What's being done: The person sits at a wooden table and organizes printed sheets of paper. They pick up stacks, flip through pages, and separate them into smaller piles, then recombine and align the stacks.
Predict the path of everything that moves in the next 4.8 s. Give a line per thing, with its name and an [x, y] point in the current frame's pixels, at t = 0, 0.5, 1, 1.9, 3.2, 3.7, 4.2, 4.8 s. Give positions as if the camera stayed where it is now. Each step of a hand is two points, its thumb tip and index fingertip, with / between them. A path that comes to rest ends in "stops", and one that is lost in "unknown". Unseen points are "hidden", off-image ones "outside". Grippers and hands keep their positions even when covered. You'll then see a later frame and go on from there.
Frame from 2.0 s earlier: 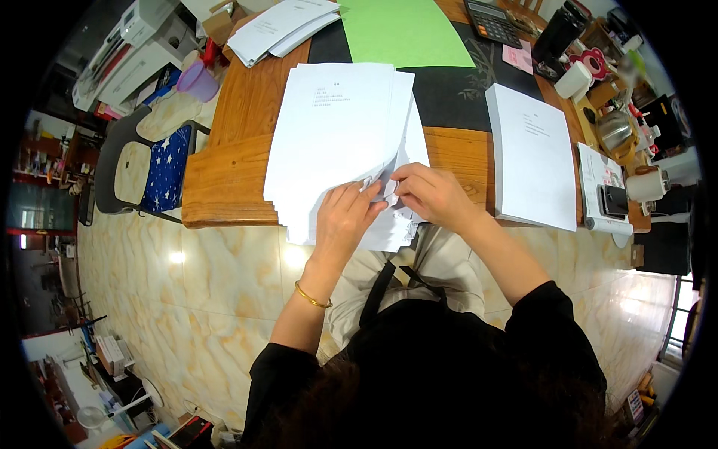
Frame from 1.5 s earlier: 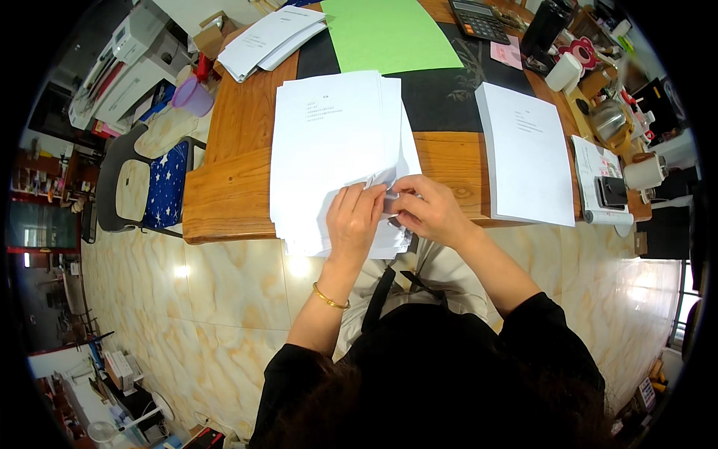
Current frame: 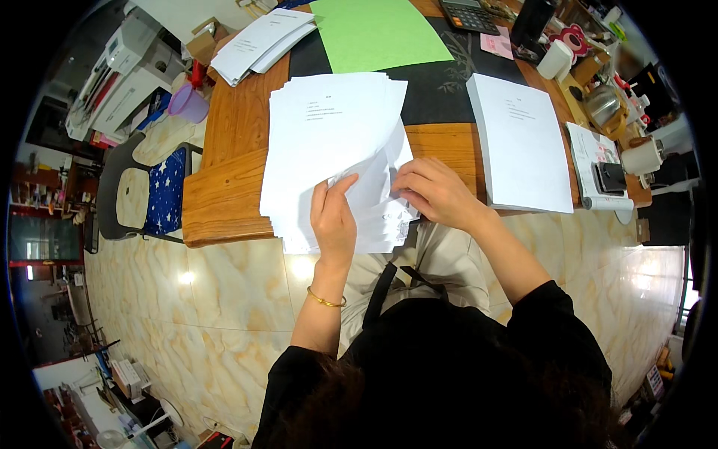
left hand: [338, 193]/[349, 173] [358, 195]/[371, 177] [363, 198]/[372, 180] [368, 197]/[380, 176] [340, 204]/[349, 183] [347, 208]/[356, 187] [359, 195]/[356, 190] [361, 192]/[373, 172]
right hand: [405, 198]/[401, 187] [398, 200]/[393, 194] [387, 196]/[389, 194] [410, 202]/[410, 197] [388, 197]/[378, 192] [384, 196]/[384, 192] [386, 185]/[379, 175] [390, 187]/[388, 180]

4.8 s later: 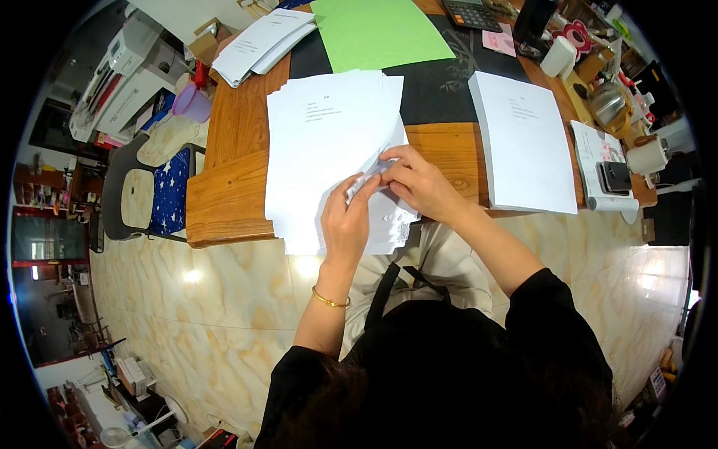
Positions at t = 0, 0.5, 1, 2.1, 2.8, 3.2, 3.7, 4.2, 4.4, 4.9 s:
loose stack of printed white sheets: [331, 150] [329, 146] [337, 150] [324, 145] [320, 143] [314, 141] [311, 139] [314, 136] [318, 137] [322, 141]
left hand: [361, 193]/[373, 173] [353, 193]/[363, 175] [374, 204]/[380, 184] [335, 188]/[347, 169] [345, 201]/[349, 187] [330, 192]/[336, 178] [320, 190]/[325, 176] [343, 200]/[339, 200] [350, 198]/[348, 196] [361, 199]/[360, 196]
right hand: [391, 188]/[388, 181] [432, 190]/[422, 183] [428, 205]/[426, 201] [398, 203]/[389, 194] [390, 197]/[386, 188] [383, 198]/[376, 189] [380, 189]/[370, 185] [384, 186]/[382, 184] [388, 185]/[384, 185] [392, 189]/[384, 183]

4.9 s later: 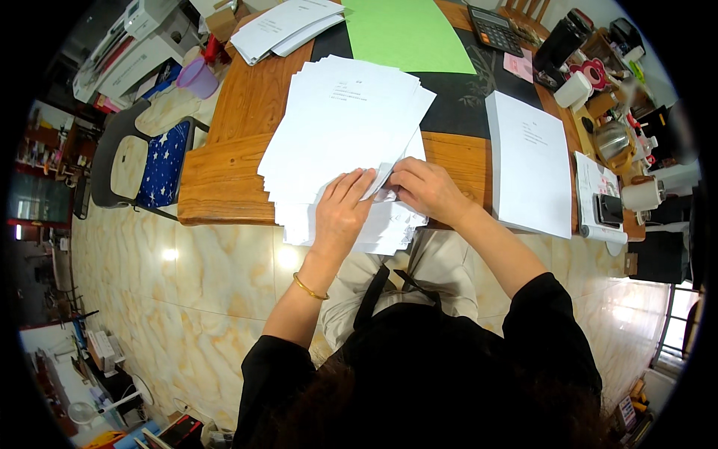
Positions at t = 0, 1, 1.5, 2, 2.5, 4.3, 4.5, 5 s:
loose stack of printed white sheets: [339, 132] [334, 133] [341, 140] [349, 143] [349, 144] [357, 143] [341, 135] [340, 141]
left hand: [368, 197]/[368, 193] [349, 200]/[362, 183] [370, 196]/[376, 187] [376, 195]/[366, 168] [389, 203]/[388, 180] [368, 183]/[384, 163] [342, 186]/[356, 165] [358, 196]/[358, 191]
right hand: [400, 191]/[395, 184] [397, 197]/[396, 194] [399, 192]/[399, 190] [398, 183]/[393, 178] [407, 192]/[399, 182] [397, 164]/[399, 157] [406, 192]/[404, 185] [405, 211]/[401, 200]

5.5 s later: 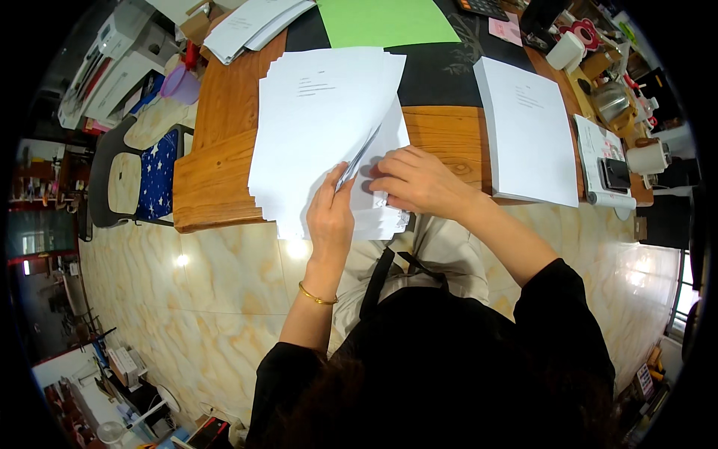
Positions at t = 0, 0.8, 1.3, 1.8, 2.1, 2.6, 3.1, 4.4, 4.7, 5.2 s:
left hand: [346, 185]/[346, 181] [364, 195]/[356, 177] [359, 189]/[354, 178] [358, 189]/[352, 180] [358, 189]/[353, 179] [359, 197]/[358, 177] [371, 197]/[363, 177] [369, 193]/[366, 181] [363, 194]/[365, 178] [363, 197]/[367, 179]
right hand: [389, 196]/[380, 188] [386, 190]/[388, 187] [378, 178]/[378, 166] [370, 183]/[370, 174] [374, 180]/[374, 174] [379, 191]/[378, 187] [386, 187]/[385, 183] [393, 197]/[398, 196] [391, 198]/[388, 192] [396, 194]/[397, 187]

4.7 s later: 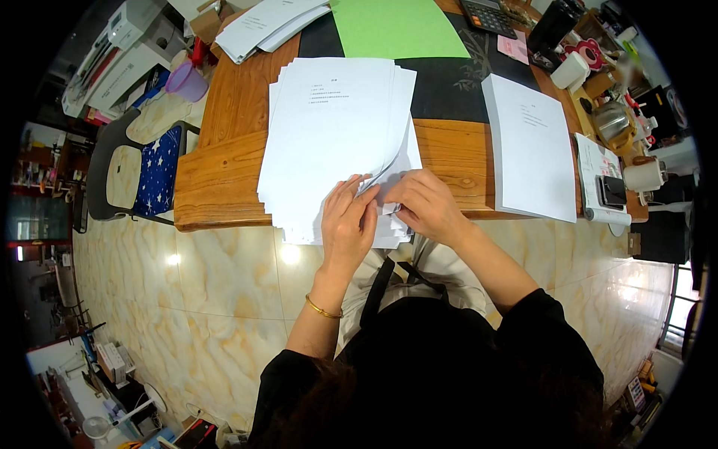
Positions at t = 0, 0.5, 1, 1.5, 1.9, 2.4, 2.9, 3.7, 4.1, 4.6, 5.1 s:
loose stack of printed white sheets: [332, 137] [334, 137] [334, 138] [338, 143] [339, 143] [337, 144] [341, 140] [343, 139] [344, 136] stops
left hand: [371, 202]/[374, 187] [371, 206]/[376, 188] [382, 209]/[377, 189] [371, 215]/[377, 201] [376, 200]/[375, 183] [367, 191]/[363, 183] [381, 204]/[386, 187] [392, 217]/[387, 187] [399, 210]/[394, 182] [393, 207]/[390, 189] [359, 187]/[371, 164]
right hand: [398, 208]/[396, 202] [403, 205]/[405, 197] [399, 207]/[402, 205] [399, 204]/[400, 200] [389, 190]/[394, 182] [379, 181]/[375, 176] [422, 190]/[418, 183] [420, 212]/[423, 206] [418, 209]/[421, 204] [413, 197]/[415, 192] [413, 195]/[414, 190]

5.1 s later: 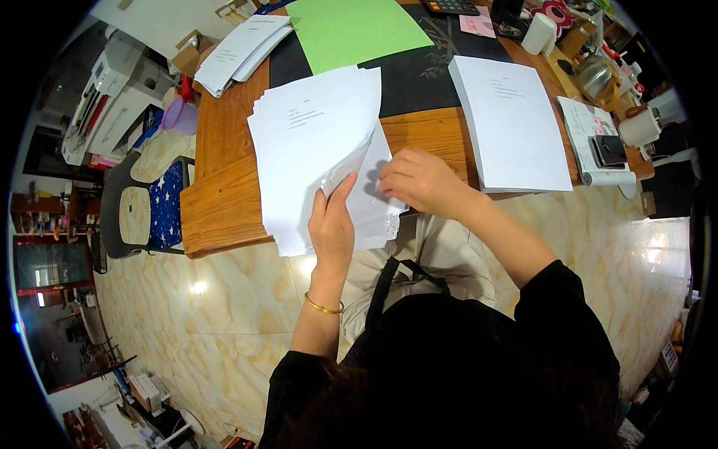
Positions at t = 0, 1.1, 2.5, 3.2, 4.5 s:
loose stack of printed white sheets: [316, 148] [307, 151] [324, 151] [329, 150] [311, 69]
left hand: [337, 194]/[342, 170] [350, 200]/[349, 176] [370, 202]/[376, 183] [327, 205]/[305, 181] [247, 125]/[223, 117]
right hand: [390, 192]/[390, 188] [376, 194]/[374, 190] [426, 195]/[424, 191] [417, 146]/[414, 154] [377, 64]/[381, 49]

